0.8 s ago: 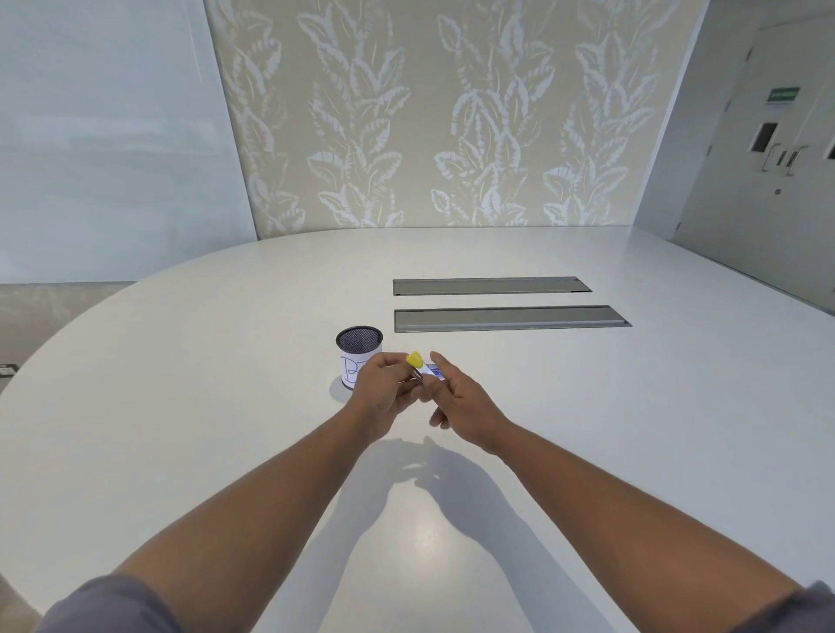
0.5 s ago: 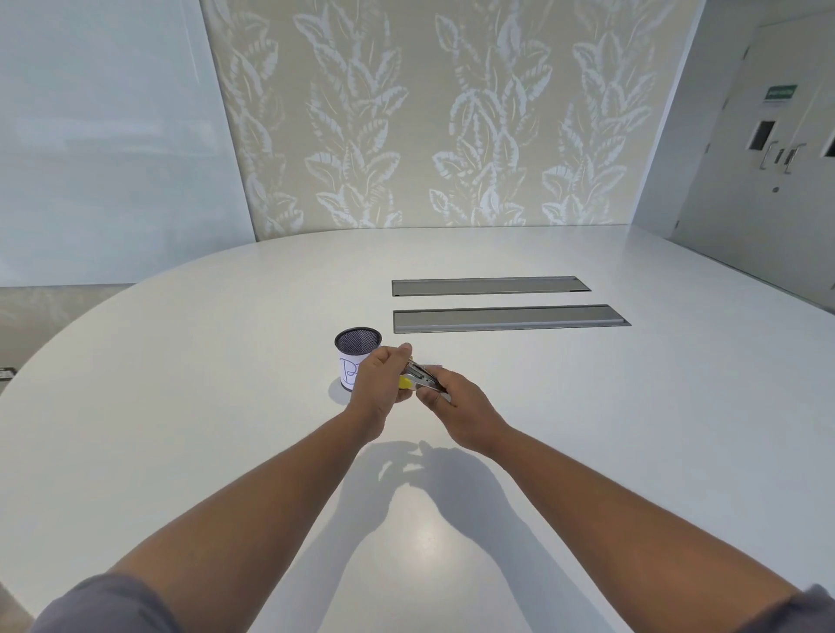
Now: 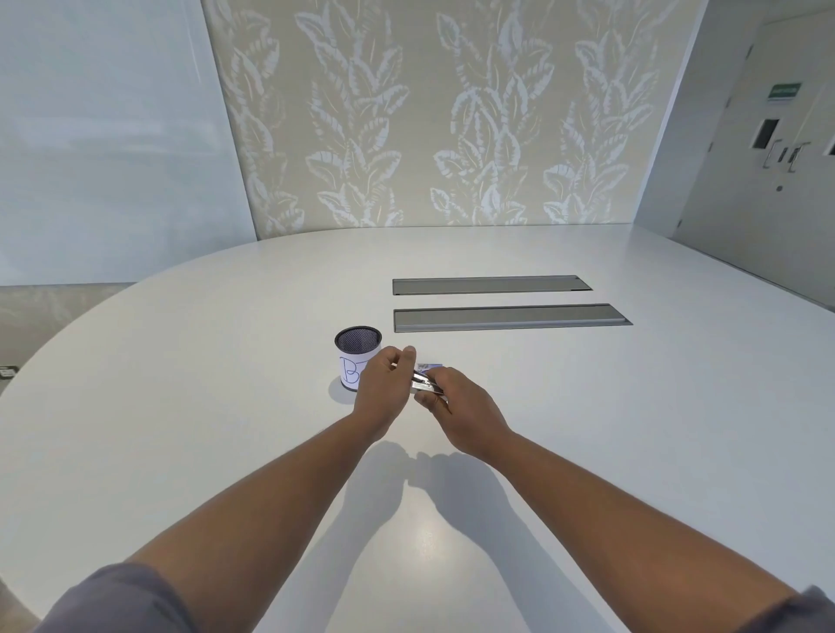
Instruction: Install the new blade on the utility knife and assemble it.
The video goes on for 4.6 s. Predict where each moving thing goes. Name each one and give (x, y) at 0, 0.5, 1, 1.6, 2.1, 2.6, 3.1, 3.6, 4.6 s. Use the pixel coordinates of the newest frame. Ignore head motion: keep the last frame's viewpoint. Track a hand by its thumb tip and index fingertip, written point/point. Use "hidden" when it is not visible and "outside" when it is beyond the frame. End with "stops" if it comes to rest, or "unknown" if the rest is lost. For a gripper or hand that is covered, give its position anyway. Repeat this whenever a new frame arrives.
silver and yellow stapler-like tool: (423, 382) (422, 385) (422, 381) (421, 383) (421, 381) (423, 381) (421, 384) (429, 380) (423, 407)
left hand: (409, 349)/(408, 373) (403, 366)/(400, 384) (412, 347)/(411, 384) (406, 348)/(401, 381) (408, 346)/(405, 378) (409, 344)/(403, 378) (408, 347)/(402, 382) (429, 393)/(426, 358) (404, 422)/(408, 393)
right hand: (421, 389)/(425, 386) (417, 389)/(433, 398) (422, 390)/(441, 403) (419, 392)/(438, 406) (420, 391)/(440, 404) (420, 389)/(441, 405) (417, 390)/(440, 406) (435, 392)/(439, 382) (448, 409)/(446, 411)

